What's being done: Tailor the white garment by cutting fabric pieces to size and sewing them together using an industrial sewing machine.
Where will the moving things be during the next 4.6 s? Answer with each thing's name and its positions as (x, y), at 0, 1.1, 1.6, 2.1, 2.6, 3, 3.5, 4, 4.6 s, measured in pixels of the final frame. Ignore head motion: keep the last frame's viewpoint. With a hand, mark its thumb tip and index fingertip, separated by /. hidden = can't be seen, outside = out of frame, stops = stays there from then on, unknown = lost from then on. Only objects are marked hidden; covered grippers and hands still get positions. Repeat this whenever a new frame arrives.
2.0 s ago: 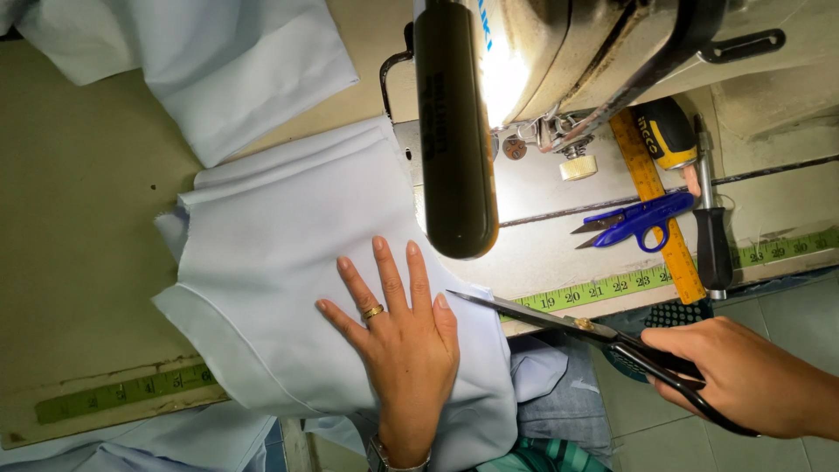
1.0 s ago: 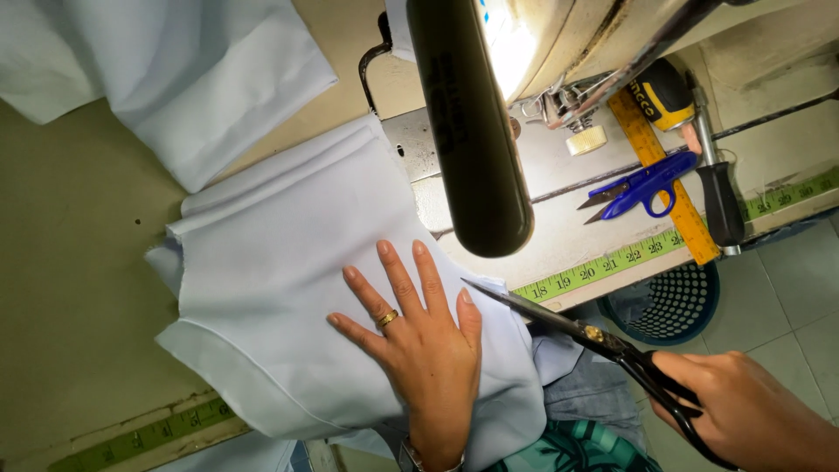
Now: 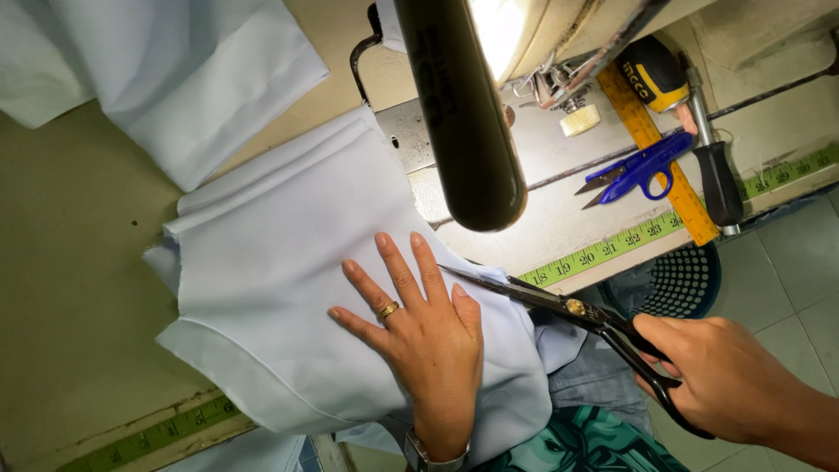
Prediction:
black tailor shears: (585, 312) (569, 330) (561, 331) (544, 343) (544, 344) (571, 341) (738, 325) (838, 187) (767, 100)
layered white garment panels: (334, 282) (329, 280) (333, 281) (333, 283) (339, 288) (343, 306) (354, 301) (354, 301) (386, 318)
small white fabric trimmings: hidden (495, 237) (495, 237) (495, 237) (495, 237) (495, 237) (499, 215) (790, 344) hidden
left hand: (456, 286)/(415, 234) (448, 284)/(408, 234) (451, 284)/(411, 233) (449, 288)/(411, 236) (460, 294)/(423, 243) (470, 301)/(437, 249) (590, 259)/(598, 249) outside (390, 388)/(387, 347)
right hand: (642, 370)/(663, 367) (611, 396)/(620, 388) (584, 389)/(606, 398) (566, 404)/(595, 426) (559, 412)/(613, 424) (596, 425)/(626, 446) (770, 406)/(797, 418) outside (818, 184)/(814, 158)

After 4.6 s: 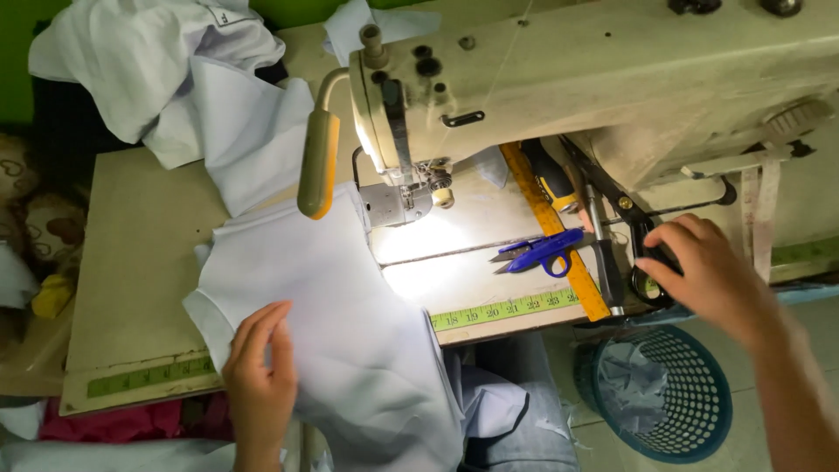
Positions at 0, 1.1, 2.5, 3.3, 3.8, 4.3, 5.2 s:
left hand: (283, 324)/(292, 304) (235, 360)/(241, 338) (272, 263)/(273, 237) (285, 236)/(290, 217) (284, 228)/(292, 221) (337, 231)/(334, 209) (283, 201)/(288, 197)
right hand: (638, 270)/(642, 252) (493, 180)/(496, 187) (417, 348)/(431, 318) (423, 346)/(429, 341) (428, 341)/(428, 317) (432, 338)/(431, 313) (362, 244)/(359, 210)

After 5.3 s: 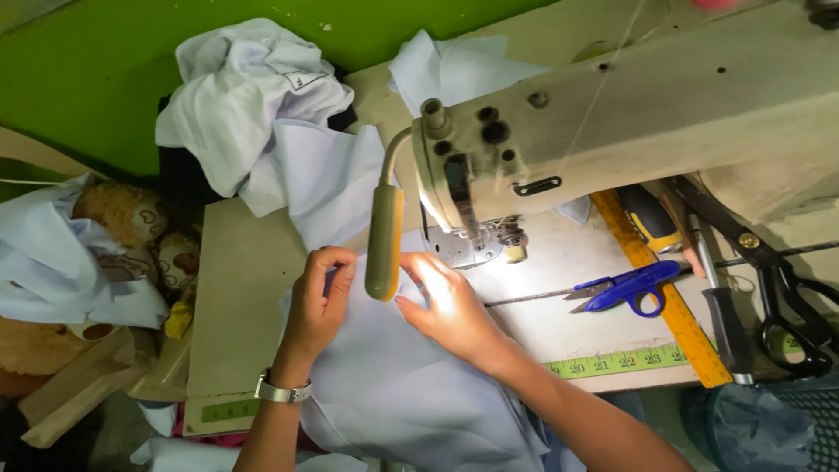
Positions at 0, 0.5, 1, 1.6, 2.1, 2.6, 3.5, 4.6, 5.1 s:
layered white garment panels: (400, 380) (408, 380) (411, 375) (414, 378) (414, 380) (415, 379) (393, 383) (378, 395) (394, 380)
left hand: (347, 267)/(353, 262) (371, 317)/(397, 326) (318, 336)/(342, 349) (322, 328)/(346, 339) (324, 328)/(345, 342) (346, 348)/(360, 366) (380, 274)/(377, 262) (299, 280)/(296, 271) (359, 249)/(366, 249)
right hand: (398, 300)/(393, 269) (394, 275)/(403, 279) (414, 271)/(400, 261) (438, 276)/(425, 265) (403, 286)/(406, 276) (422, 271)/(406, 267) (393, 261)/(386, 252) (460, 395)/(469, 397) (470, 384)/(475, 363)

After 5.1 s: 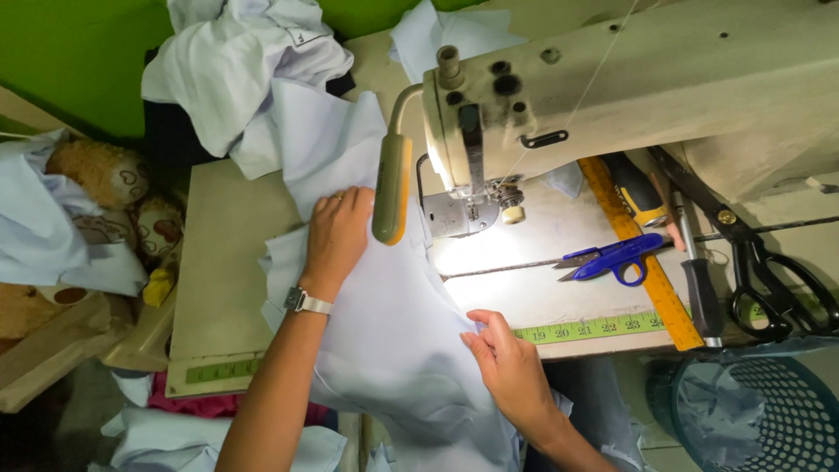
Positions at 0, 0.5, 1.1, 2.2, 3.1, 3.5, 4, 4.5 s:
layered white garment panels: (393, 334) (404, 335) (411, 351) (389, 365) (390, 339) (401, 342) (416, 332) (433, 337)
left hand: (361, 206)/(368, 206) (349, 228)/(369, 208) (410, 250)/(407, 252) (378, 270)/(378, 268) (400, 365)/(407, 370) (391, 363)/(403, 377) (396, 361)/(406, 365) (400, 351)/(405, 355)
right hand: (467, 339)/(472, 321) (478, 353)/(481, 330) (520, 416)/(524, 389) (415, 364)/(402, 345) (427, 372)/(417, 366) (422, 244)/(437, 268) (436, 237)/(457, 247) (439, 295)/(433, 299)

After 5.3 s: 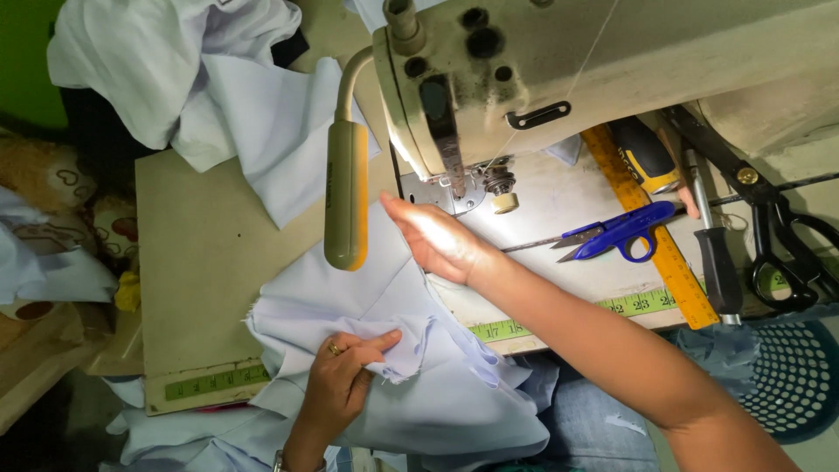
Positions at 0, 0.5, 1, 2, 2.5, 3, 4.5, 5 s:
layered white garment panels: (400, 344) (392, 353) (382, 354) (397, 350) (385, 359) (363, 364) (371, 364) (355, 401)
left hand: (376, 361)/(382, 366) (370, 365)/(375, 369) (364, 365)/(372, 369) (384, 344)/(393, 354) (373, 371)/(383, 378) (363, 368)/(373, 375) (338, 352)/(361, 355) (345, 359)/(343, 363)
right hand: (383, 196)/(360, 213) (365, 222)/(364, 225) (365, 235)/(361, 242) (375, 213)/(378, 223) (363, 287)/(375, 270) (359, 260)/(381, 257) (363, 236)/(363, 228) (350, 275)/(346, 261)

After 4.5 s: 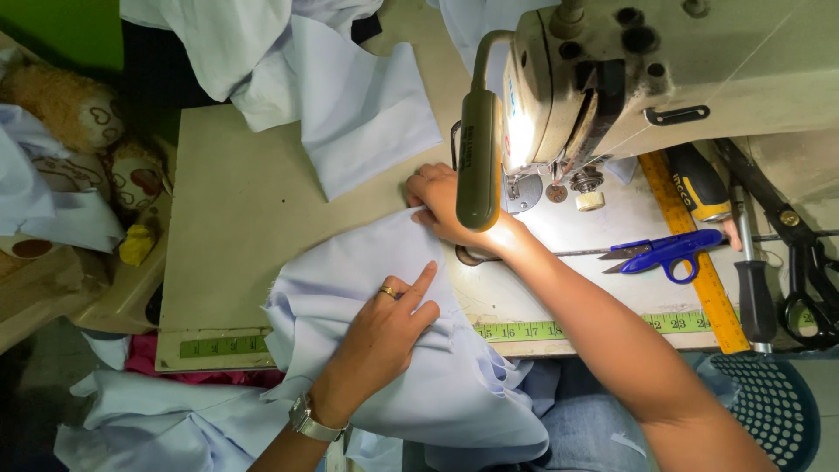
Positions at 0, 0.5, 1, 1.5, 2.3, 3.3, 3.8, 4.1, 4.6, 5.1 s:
layered white garment panels: (417, 341) (416, 368) (442, 431) (458, 445) outside (420, 421) (401, 436) (389, 444) outside outside
left hand: (387, 323)/(412, 329) (418, 323)/(412, 328) (421, 350)/(413, 350) (424, 357)/(428, 353) (457, 406)/(428, 387) (296, 401)/(311, 397) (267, 452)/(306, 448) outside outside outside
right hand: (421, 215)/(423, 207) (428, 244)/(423, 231) (463, 336)/(442, 332) (481, 354)/(450, 347) (474, 404)/(462, 395) outside/(535, 460) (504, 471)/(514, 467) (503, 439)/(517, 443) (538, 468)/(544, 430) outside

